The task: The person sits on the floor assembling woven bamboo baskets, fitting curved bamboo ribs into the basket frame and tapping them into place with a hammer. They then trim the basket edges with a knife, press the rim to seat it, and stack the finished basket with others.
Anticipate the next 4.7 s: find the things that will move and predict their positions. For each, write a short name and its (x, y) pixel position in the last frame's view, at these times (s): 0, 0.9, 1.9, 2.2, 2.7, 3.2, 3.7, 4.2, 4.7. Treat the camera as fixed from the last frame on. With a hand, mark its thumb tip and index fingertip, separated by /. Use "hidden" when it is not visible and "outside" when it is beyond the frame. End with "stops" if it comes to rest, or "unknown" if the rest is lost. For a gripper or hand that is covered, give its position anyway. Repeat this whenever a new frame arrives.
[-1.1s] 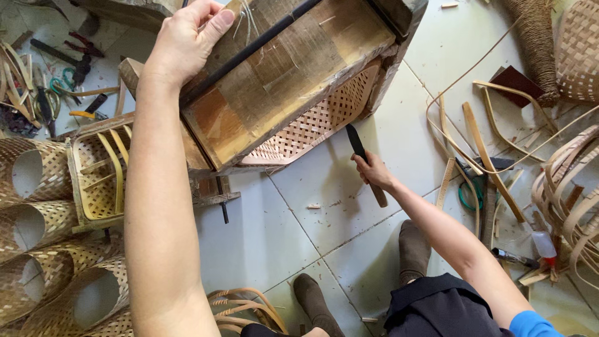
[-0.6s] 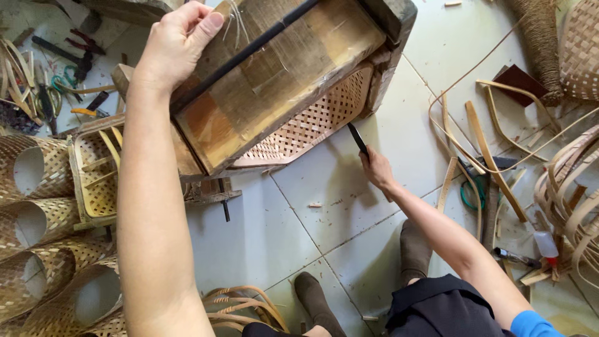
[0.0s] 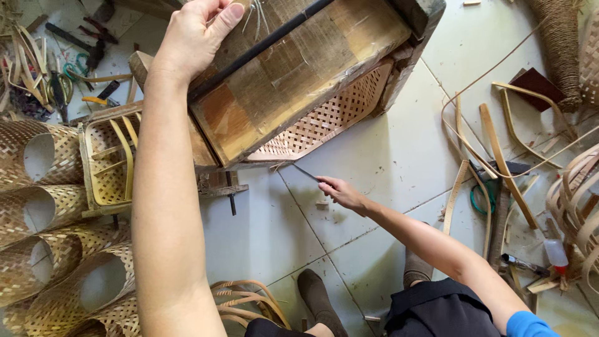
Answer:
wooden box-shaped basket mold: (290, 73) (295, 75) (297, 77) (295, 76) (292, 77) (329, 102) (374, 206) (333, 144) (328, 140)
rectangular woven bamboo basket: (323, 117) (329, 115) (328, 117) (330, 115) (325, 119) (336, 144) (350, 174) (322, 142) (327, 135)
black-bladed knife with wooden handle: (323, 183) (326, 182) (341, 170) (342, 176) (377, 167) (403, 171) (433, 175) (469, 181) (469, 181)
left hand: (242, 7)/(234, 12) (242, 10)/(234, 14) (241, 11)/(231, 11) (240, 10)/outside (244, 18)/(228, 34) (294, 82)/(267, 68) (394, 254)/(363, 228) (351, 229)/(336, 207) (351, 213)/(336, 190)
right hand: (318, 184)/(312, 178) (317, 184)/(320, 177) (330, 170)/(331, 172) (328, 169)/(329, 167) (373, 167)/(366, 160) (502, 151)/(456, 139) (499, 202)/(476, 195) (418, 191)/(403, 186) (411, 225)/(400, 223)

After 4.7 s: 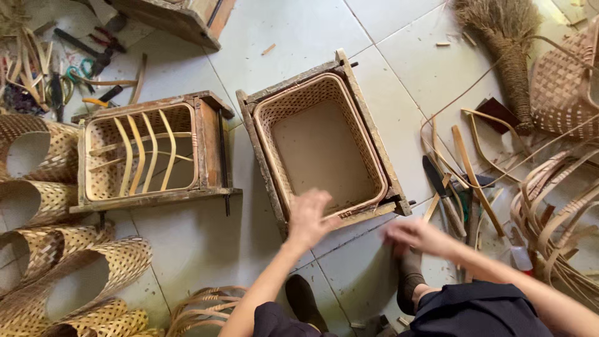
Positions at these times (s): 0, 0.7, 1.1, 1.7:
rectangular woven bamboo basket: (320, 148) (310, 150) (296, 100) (347, 139)
left hand: (339, 220)/(326, 198) (272, 189)/(256, 167) (258, 187)/(237, 153) (273, 174)/(273, 146)
right hand: (394, 232)/(383, 231) (366, 158)/(351, 134) (405, 141)/(418, 98) (422, 159)/(434, 111)

